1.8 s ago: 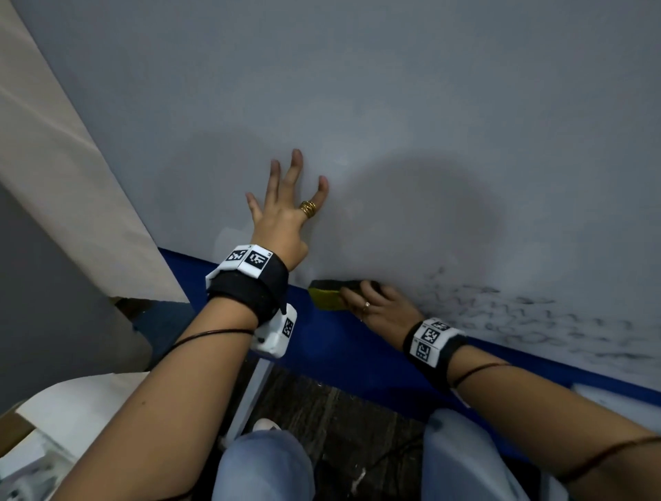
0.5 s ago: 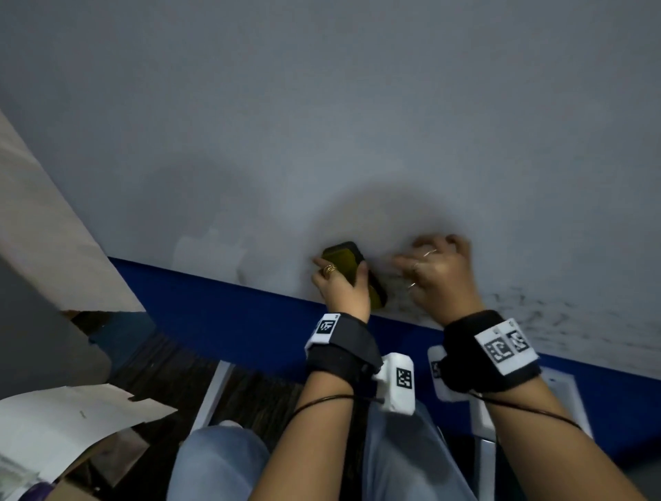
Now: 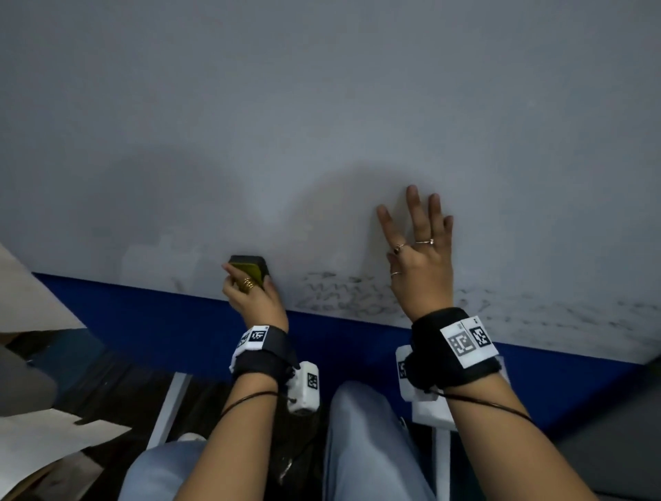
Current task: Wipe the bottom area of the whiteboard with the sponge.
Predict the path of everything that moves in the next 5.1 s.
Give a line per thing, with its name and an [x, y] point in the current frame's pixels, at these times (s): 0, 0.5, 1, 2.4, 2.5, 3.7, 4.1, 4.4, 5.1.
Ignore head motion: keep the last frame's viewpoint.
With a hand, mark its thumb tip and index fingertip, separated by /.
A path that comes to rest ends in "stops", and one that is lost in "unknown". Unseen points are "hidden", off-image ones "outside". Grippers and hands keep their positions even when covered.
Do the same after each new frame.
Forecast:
yellow and black sponge: [249, 277] [306, 290] [339, 304] [339, 288] [349, 287] [331, 306] [351, 306] [365, 307] [379, 292]
left hand: [265, 275]/[220, 265] [328, 307]/[291, 281] [371, 314]/[330, 297] [359, 296]/[322, 274] [364, 305]/[337, 272] [354, 311]/[337, 313] [373, 309]/[352, 311] [387, 311]/[367, 312] [403, 303]/[378, 291]
right hand: [408, 256]/[386, 204] [427, 250]/[404, 200] [411, 253]/[399, 202] [400, 256]/[398, 202] [406, 256]/[400, 203] [464, 252]/[442, 214] [478, 260]/[472, 211] [474, 262]/[472, 211] [471, 263]/[471, 212]

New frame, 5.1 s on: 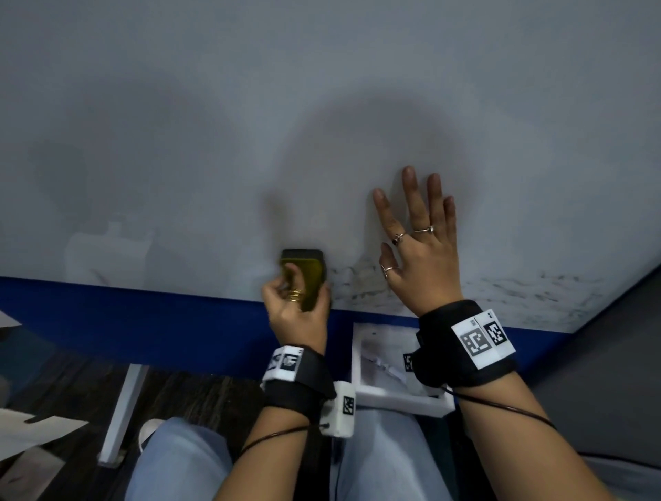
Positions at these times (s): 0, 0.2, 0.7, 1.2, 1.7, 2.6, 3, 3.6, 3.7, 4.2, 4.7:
yellow and black sponge: [304, 277] [369, 279] [361, 283] [358, 340] [353, 335] [357, 305] [351, 289] [442, 277] [385, 280] [537, 298] [597, 290]
left hand: [330, 287]/[304, 276] [381, 295]/[364, 278] [351, 306]/[350, 268] [310, 240]/[298, 188] [309, 241]/[304, 190] [311, 243]/[298, 189] [313, 243]/[304, 190] [312, 239]/[305, 188] [312, 239]/[304, 188] [394, 252]/[440, 198] [416, 244]/[465, 187]
right hand: [392, 243]/[383, 188] [398, 245]/[385, 189] [391, 294]/[368, 245] [419, 262]/[390, 245] [357, 379]/[349, 328] [355, 309]/[335, 293] [355, 289]/[330, 277] [426, 294]/[462, 268] [374, 303]/[401, 280] [512, 290]/[567, 292] [581, 279]/[646, 286]

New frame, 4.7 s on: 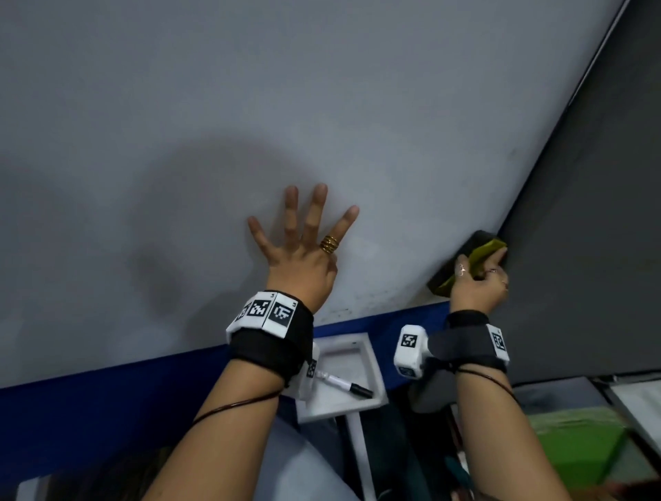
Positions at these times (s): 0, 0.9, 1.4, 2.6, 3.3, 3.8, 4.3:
yellow and black sponge: [467, 262] [439, 296] [456, 301] [343, 330] [311, 325] [329, 325] [320, 320]
left hand: [325, 258]/[351, 202] [334, 261]/[353, 208] [336, 263]/[353, 210] [263, 271]/[320, 237] [230, 284]/[278, 235] [231, 291]/[276, 236] [234, 285]/[275, 234]
right hand: [456, 256]/[496, 250] [428, 290]/[457, 295] [462, 287]/[451, 289] [355, 304]/[342, 317] [319, 302]/[295, 310] [330, 310]/[306, 315] [317, 309]/[299, 313]

